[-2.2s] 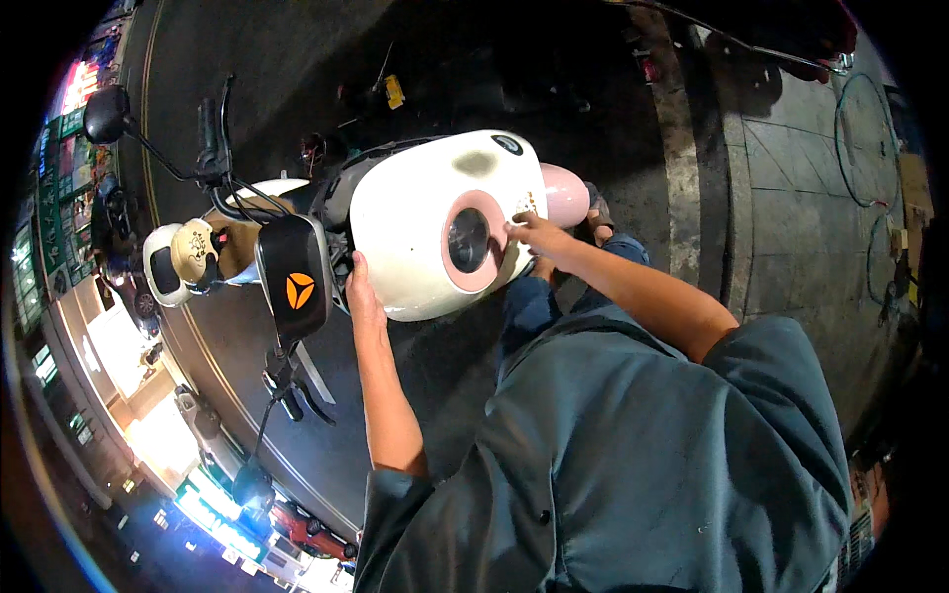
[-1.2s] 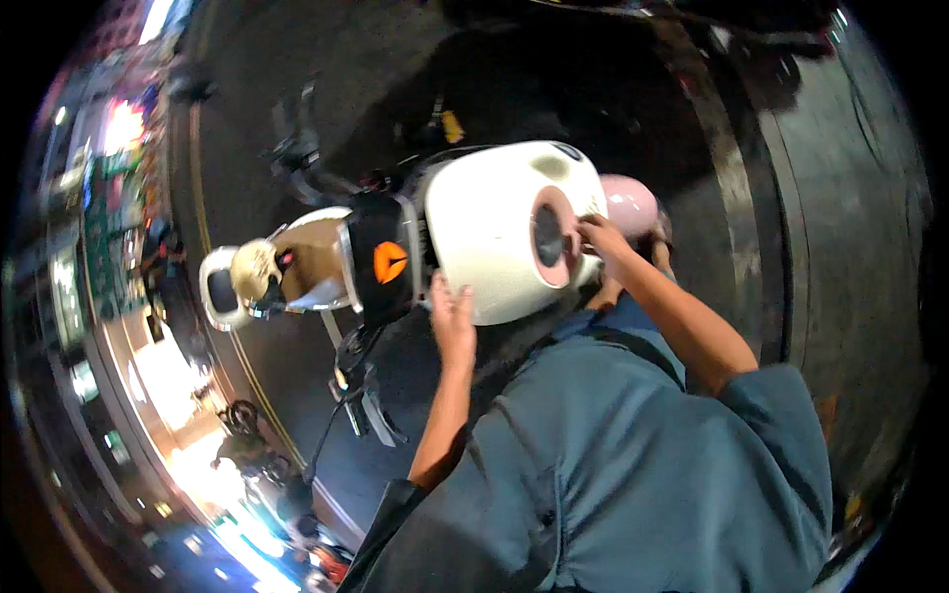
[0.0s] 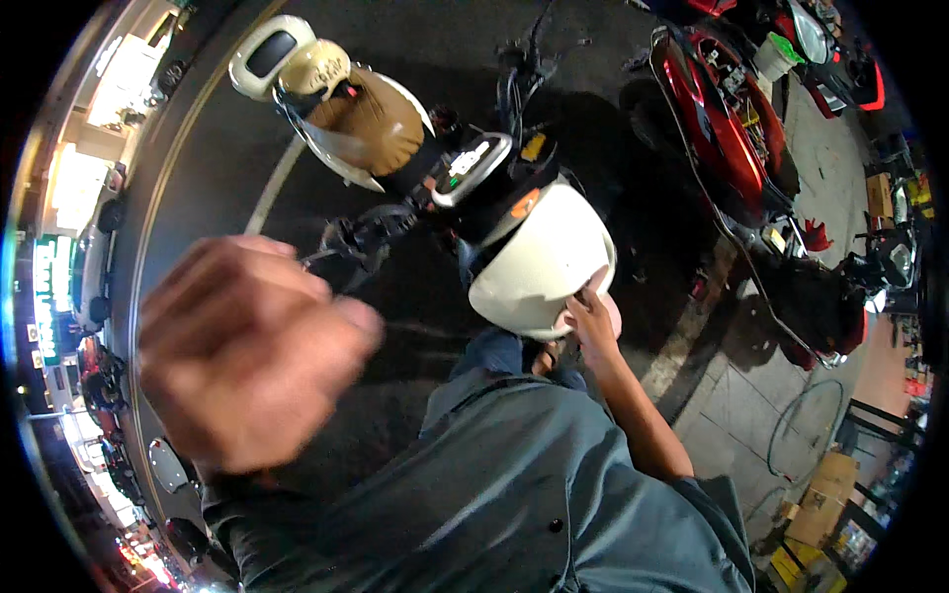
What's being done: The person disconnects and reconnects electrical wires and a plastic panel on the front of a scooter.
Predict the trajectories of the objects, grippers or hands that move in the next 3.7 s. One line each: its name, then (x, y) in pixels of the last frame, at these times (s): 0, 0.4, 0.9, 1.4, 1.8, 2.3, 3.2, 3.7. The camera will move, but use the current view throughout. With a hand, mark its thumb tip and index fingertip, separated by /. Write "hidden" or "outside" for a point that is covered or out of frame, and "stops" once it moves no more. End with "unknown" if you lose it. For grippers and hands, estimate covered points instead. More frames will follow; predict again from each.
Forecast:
white scooter front panel with pink headlight ring: (544, 264) (554, 262) (565, 280) (586, 285) (584, 272) (568, 285) (561, 283) (562, 268)
left hand: (331, 339)/(340, 316) outside (329, 110)/(343, 97) (374, 254)/(359, 223) (381, 243)/(361, 211) (376, 241)/(363, 199) (364, 257)/(356, 202) (353, 256)/(343, 259)
right hand: (569, 299)/(569, 290) (576, 299)/(577, 294) (589, 298)/(589, 297) (597, 299)/(607, 301) (600, 292)/(609, 283) (601, 288)/(602, 280) (586, 306)/(601, 295) (548, 301)/(568, 284)

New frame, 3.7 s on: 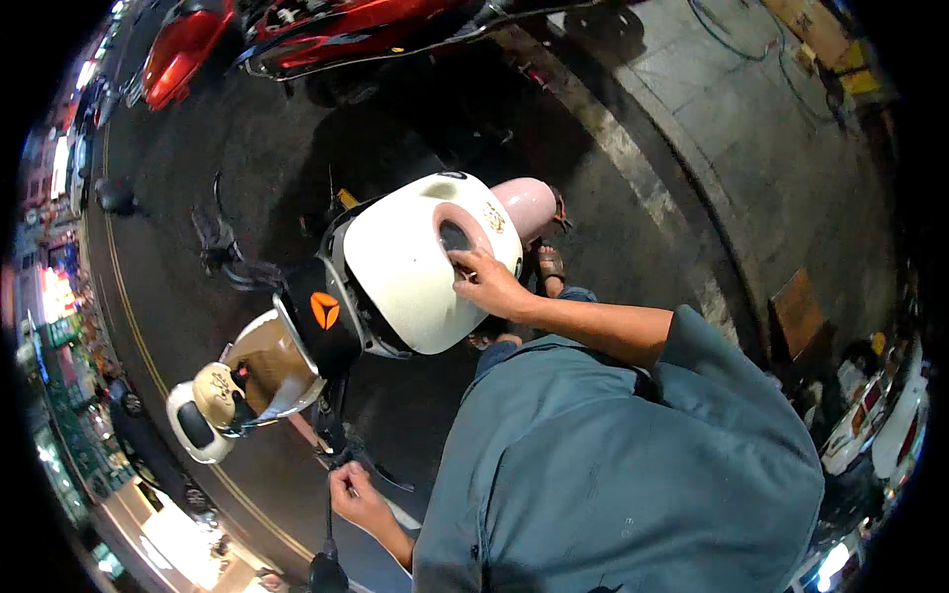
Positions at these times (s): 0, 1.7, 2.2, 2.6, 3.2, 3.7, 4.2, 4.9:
white scooter front panel with pink headlight ring: (430, 259) (451, 245) (456, 241) (453, 240) (441, 243) (438, 247) (435, 250) (426, 261)
left hand: (352, 464)/(355, 470) (189, 264)/(208, 241) (190, 264)/(208, 244) (187, 266)/(202, 246) (186, 271)/(206, 248) (188, 266)/(204, 246) (188, 266)/(210, 243) (263, 314)/(283, 303)
right hand: (458, 285)/(451, 256) (470, 284)/(466, 265) (480, 252)/(477, 233) (484, 245)/(485, 228) (481, 251)/(478, 241) (483, 253)/(480, 243) (488, 260)/(486, 251) (504, 238)/(505, 235)

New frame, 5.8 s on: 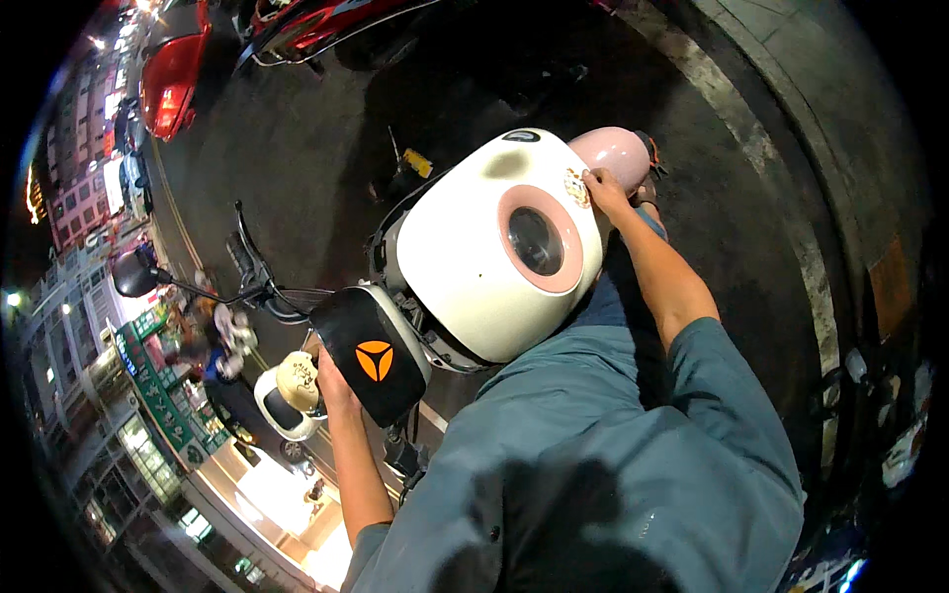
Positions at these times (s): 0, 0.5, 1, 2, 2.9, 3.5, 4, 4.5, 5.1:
white scooter front panel with pink headlight ring: (500, 243) (504, 243) (492, 238) (624, 258) (719, 323) (708, 317) (662, 318) (643, 294) (638, 278)
left hand: (325, 342)/(339, 327) (303, 374)/(306, 359) (490, 344)/(452, 331) (603, 315)/(607, 330) (702, 349)/(688, 347) (706, 317)/(692, 321) (672, 301)/(660, 302) (651, 285)/(640, 288) (625, 267)/(623, 266)
right hand: (585, 172)/(594, 173) (589, 173)/(595, 177) (584, 178)/(594, 184) (682, 193)/(679, 197) (741, 242)/(736, 243) (746, 242)/(745, 245) (676, 211)/(682, 206) (581, 223)/(585, 201) (593, 215)/(595, 200)

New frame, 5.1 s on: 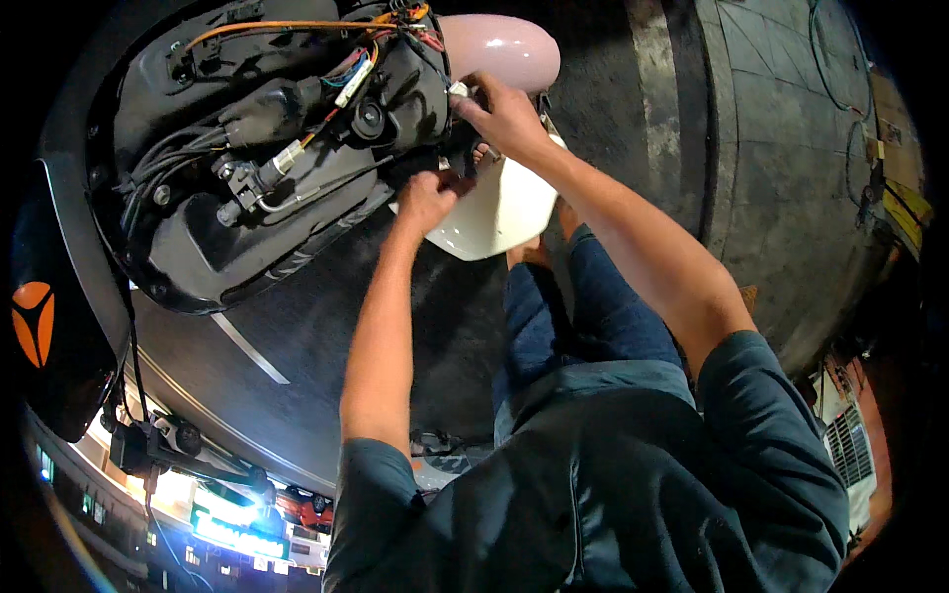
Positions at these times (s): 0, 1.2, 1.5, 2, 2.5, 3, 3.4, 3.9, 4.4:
white scooter front panel with pink headlight ring: (497, 208) (510, 182) (507, 201) (507, 201) (528, 196) (545, 209) (551, 209) (566, 203) (551, 201)
white plug on black headlight cable: (460, 99) (478, 103) (469, 105) (498, 136) (473, 57) (473, 57) (473, 57) (494, 73) hidden
white wiring harness connector: (457, 89) (467, 97) (452, 94) (414, 101) (432, 86) stops
left hand: (469, 184)/(465, 182) (487, 147)/(481, 144) (444, 84)/(462, 82) (398, 65)/(411, 68) (500, 188)/(484, 174) (516, 187)/(496, 192) (534, 177)/(515, 183) (543, 202)/(530, 200) (518, 199)/(502, 204)
right hand: (458, 101)/(468, 85) (470, 106)/(477, 97) (464, 103)/(471, 96) (487, 137)/(492, 135) (516, 166)/(523, 153) (535, 174)/(545, 164) (545, 167)/(564, 159) (513, 129)/(517, 112) (559, 121)/(569, 133)

